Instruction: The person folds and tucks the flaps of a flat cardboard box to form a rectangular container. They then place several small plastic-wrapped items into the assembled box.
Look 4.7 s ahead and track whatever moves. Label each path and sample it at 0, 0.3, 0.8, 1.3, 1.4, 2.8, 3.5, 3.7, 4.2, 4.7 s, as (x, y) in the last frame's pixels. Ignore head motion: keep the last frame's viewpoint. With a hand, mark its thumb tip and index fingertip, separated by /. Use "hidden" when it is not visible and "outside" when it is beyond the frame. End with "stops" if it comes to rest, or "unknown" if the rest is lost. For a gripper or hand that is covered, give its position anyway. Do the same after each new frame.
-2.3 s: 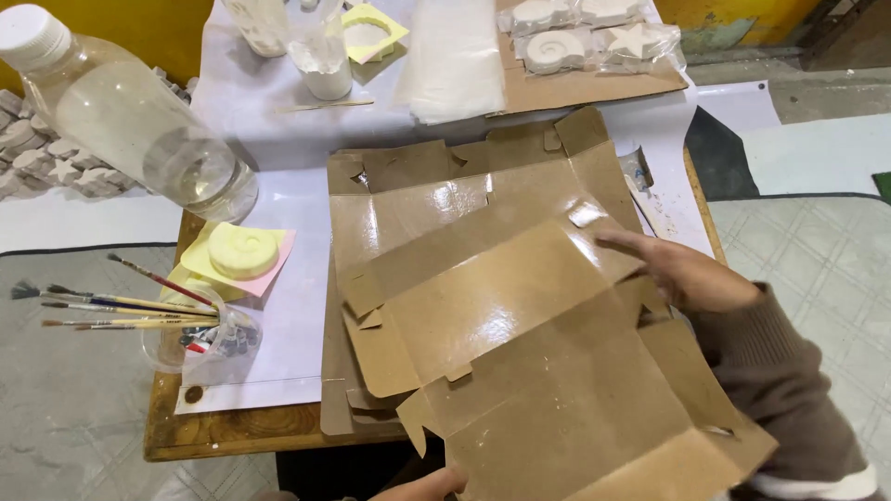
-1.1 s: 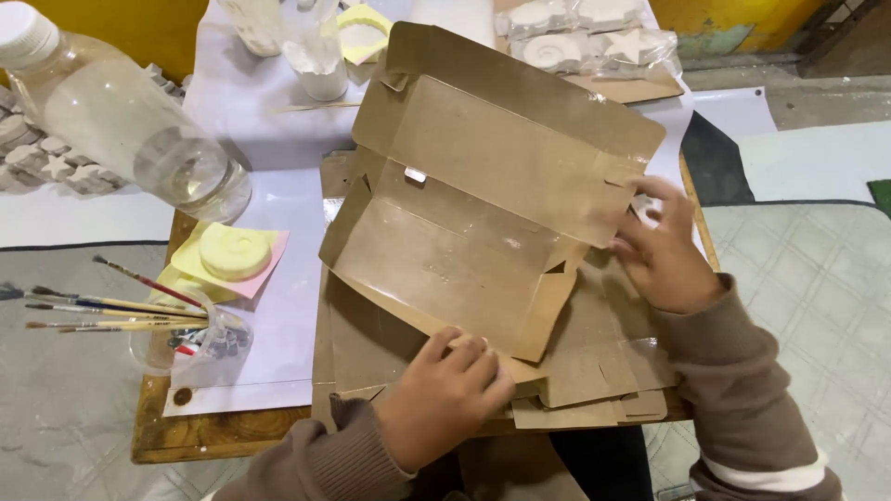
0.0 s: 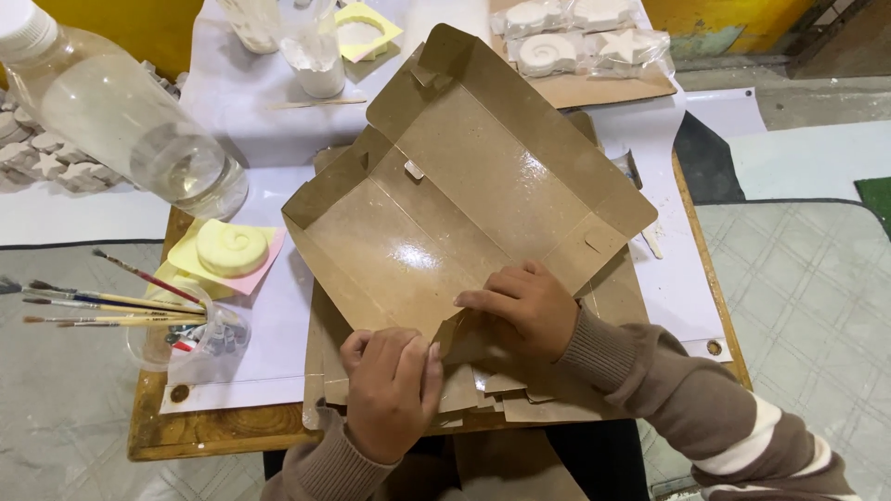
brown cardboard box with hinged lid: (466, 225) (467, 228) (471, 219) (471, 218) (471, 219) (463, 205) stops
left hand: (436, 345)/(432, 353) (441, 353)/(431, 374) (442, 354)/(440, 353) (438, 347)/(443, 355) (438, 349)/(446, 356) (443, 336)/(438, 320) (446, 331)/(447, 330) (451, 332)/(450, 340) (456, 332)/(454, 347) (457, 336)/(455, 345)
right hand: (476, 313)/(460, 302) (464, 326)/(459, 314) (471, 320)/(468, 318) (470, 323)/(471, 318) (470, 324)/(470, 319) (527, 321)/(502, 279) (494, 298)/(498, 299) (495, 309)/(488, 311) (482, 326)/(480, 324) (485, 322)/(485, 324)

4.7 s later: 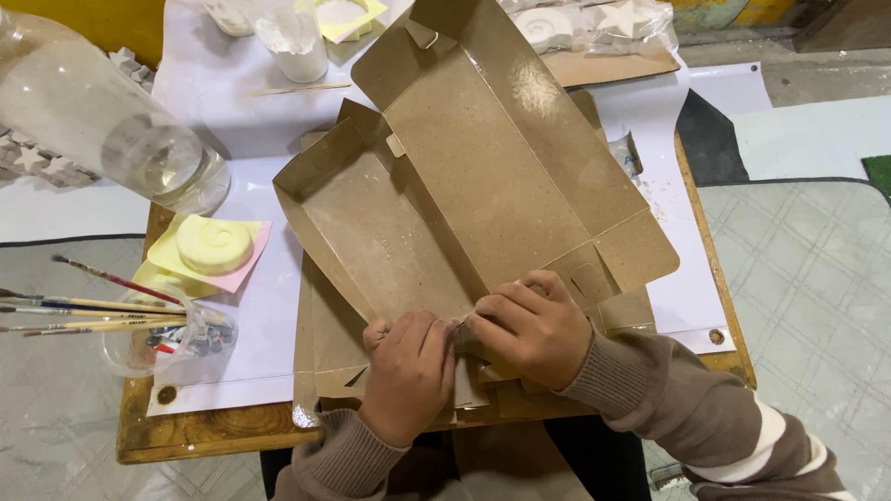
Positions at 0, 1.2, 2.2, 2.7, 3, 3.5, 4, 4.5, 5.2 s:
brown cardboard box with hinged lid: (448, 203) (500, 190) (487, 173) (494, 173) (462, 144) (500, 168) (459, 157) (461, 159) (471, 162)
left hand: (448, 333)/(446, 342) (312, 317)/(262, 273) (354, 268)/(344, 224) (339, 255)/(284, 198) (399, 265)/(372, 205) (441, 280)/(383, 235) (401, 269)/(402, 260) (414, 272)/(405, 276) (430, 273)/(431, 279)
right hand: (475, 319)/(476, 321) (619, 264)/(606, 289) (393, 333)/(398, 273) (452, 371)/(459, 371) (525, 387)/(515, 337) (494, 310)/(494, 291) (479, 304)/(475, 291) (479, 303)/(477, 289) (479, 300)/(484, 294)

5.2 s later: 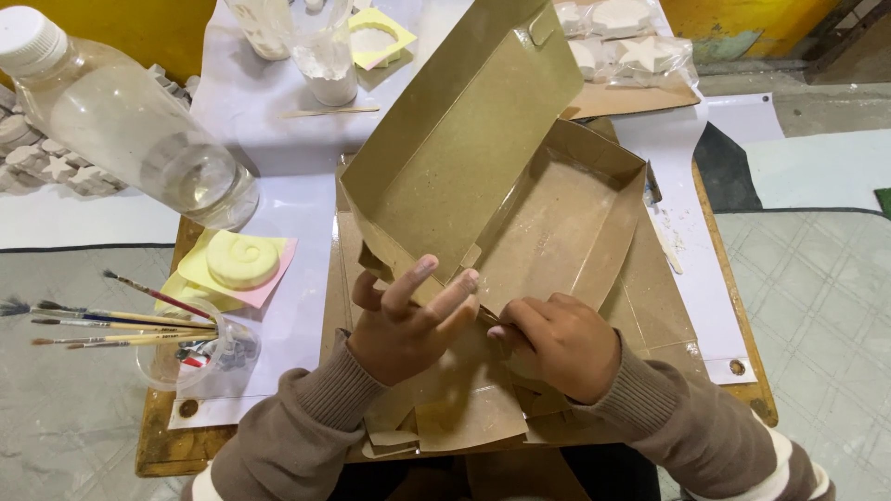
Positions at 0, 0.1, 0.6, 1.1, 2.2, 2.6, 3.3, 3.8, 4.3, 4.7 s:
brown cardboard box with hinged lid: (501, 192) (499, 190) (503, 191) (502, 194) (492, 208) stops
left hand: (459, 300)/(460, 305) (458, 294)/(455, 302) (457, 285)/(456, 310) (455, 293)/(460, 309) (433, 310)/(442, 326) (432, 310)/(436, 330) (447, 311)/(449, 325) (437, 313)/(444, 323) (436, 303)/(433, 329) (445, 301)/(443, 326)
right hand: (503, 327)/(509, 321) (505, 327)/(508, 320) (499, 333)/(503, 321) (500, 330)/(505, 325) (470, 330)/(474, 322) (467, 324)/(484, 328) (472, 330)/(490, 331) (477, 322)/(486, 321) (473, 352)/(481, 333) (488, 357)/(492, 336)

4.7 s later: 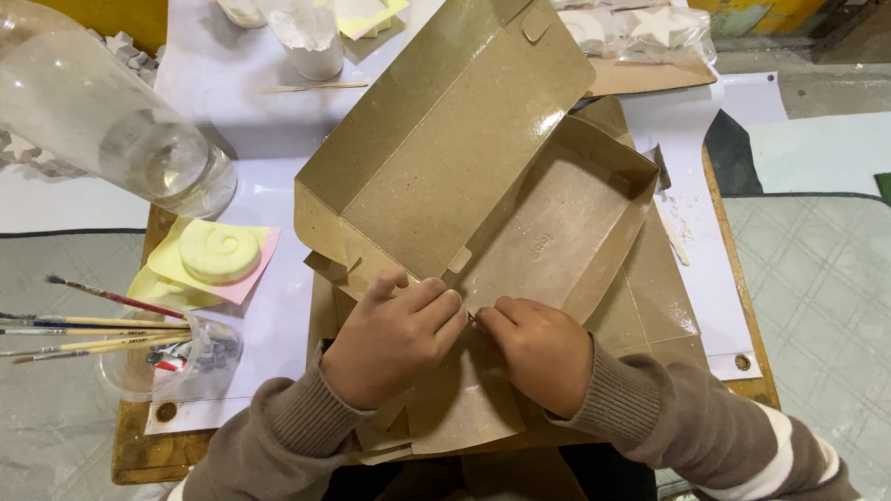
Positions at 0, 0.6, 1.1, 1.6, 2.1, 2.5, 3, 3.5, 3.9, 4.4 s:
brown cardboard box with hinged lid: (494, 189) (498, 188) (504, 192) (506, 191) (505, 189) (503, 189) (503, 187) (502, 184) (503, 189) (512, 194)
left hand: (443, 297)/(440, 323) (454, 294)/(451, 310) (458, 296)/(452, 311) (441, 304)/(457, 305) (437, 298)/(438, 311) (453, 312)/(453, 321) (451, 308)/(447, 316) (449, 296)/(448, 305) (436, 291)/(438, 307) (466, 297)/(461, 315)
right hand: (486, 351)/(491, 330) (496, 318)/(488, 315) (487, 318)/(479, 308) (479, 322)/(475, 313) (478, 326)/(480, 320) (485, 320)/(486, 321) (475, 321)/(481, 320) (484, 328)/(482, 315) (481, 338)/(490, 330) (503, 328)/(501, 325)

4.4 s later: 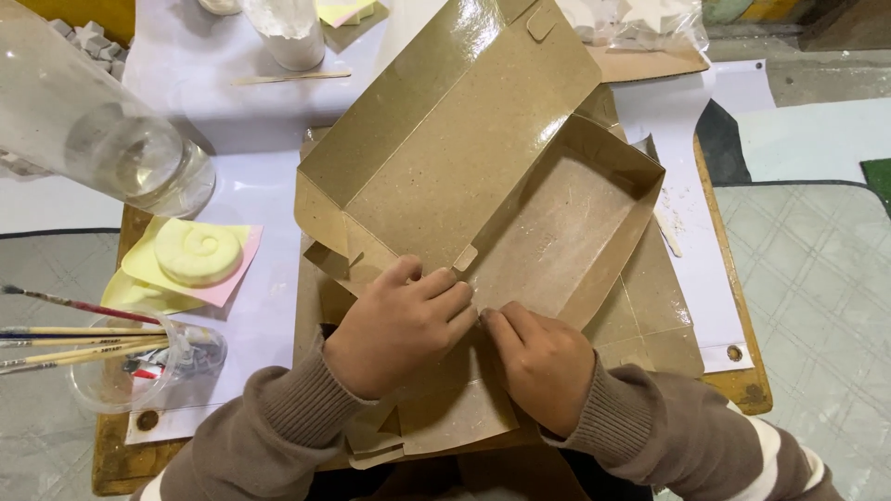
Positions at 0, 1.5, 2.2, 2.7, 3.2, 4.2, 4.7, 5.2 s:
brown cardboard box with hinged lid: (501, 186) (513, 179) (511, 179) (512, 180) (511, 179) (499, 190) (488, 210) (543, 203)
left hand: (455, 294)/(451, 313) (471, 293)/(475, 312) (474, 298)/(466, 313) (461, 305)/(468, 297) (477, 303)/(477, 309) (258, 255)/(283, 196) (399, 325)/(365, 276) (525, 312)/(551, 289)
right hand: (494, 324)/(492, 322) (496, 326)/(503, 321) (497, 319)/(499, 315) (486, 327)/(500, 311) (495, 316)/(510, 338) (651, 189)/(644, 154) (600, 178)/(604, 141) (523, 323)/(515, 300)

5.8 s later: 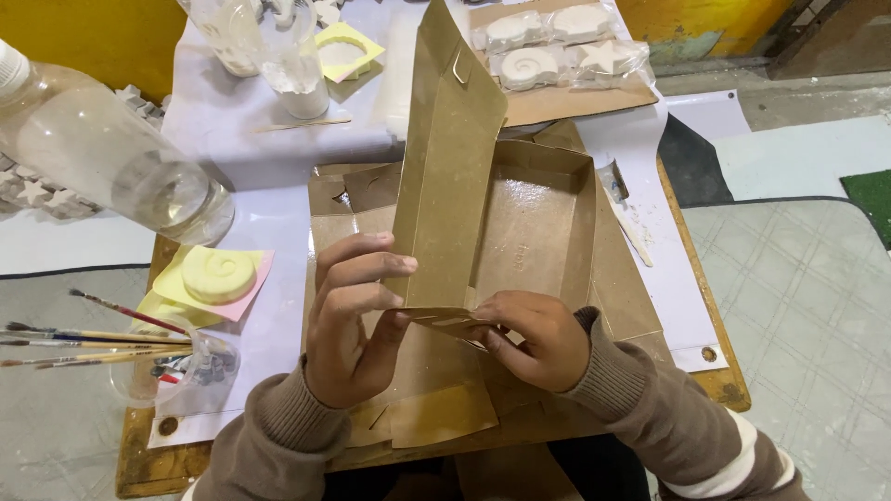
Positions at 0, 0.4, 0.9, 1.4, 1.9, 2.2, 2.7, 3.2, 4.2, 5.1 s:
brown cardboard box with hinged lid: (484, 220) (483, 220) (483, 221) (477, 227) (490, 238) (496, 240) (498, 240) (496, 242) (488, 247) (481, 258)
left hand: (405, 314)/(401, 301) (425, 329)/(430, 318) (444, 339)/(446, 316) (425, 300)/(426, 292) (422, 322)/(421, 320) (411, 320)/(416, 317) (385, 323)/(388, 324) (387, 330)/(392, 328) (394, 359)/(394, 355) (403, 358)/(409, 356)
right hand: (480, 326)/(466, 323) (474, 328)/(459, 293) (475, 330)/(451, 315) (454, 350)/(449, 326) (445, 349)/(443, 361) (429, 359)/(426, 360) (432, 373)/(405, 363) (431, 373)/(408, 355) (444, 382)/(436, 364) (433, 387)/(429, 381)

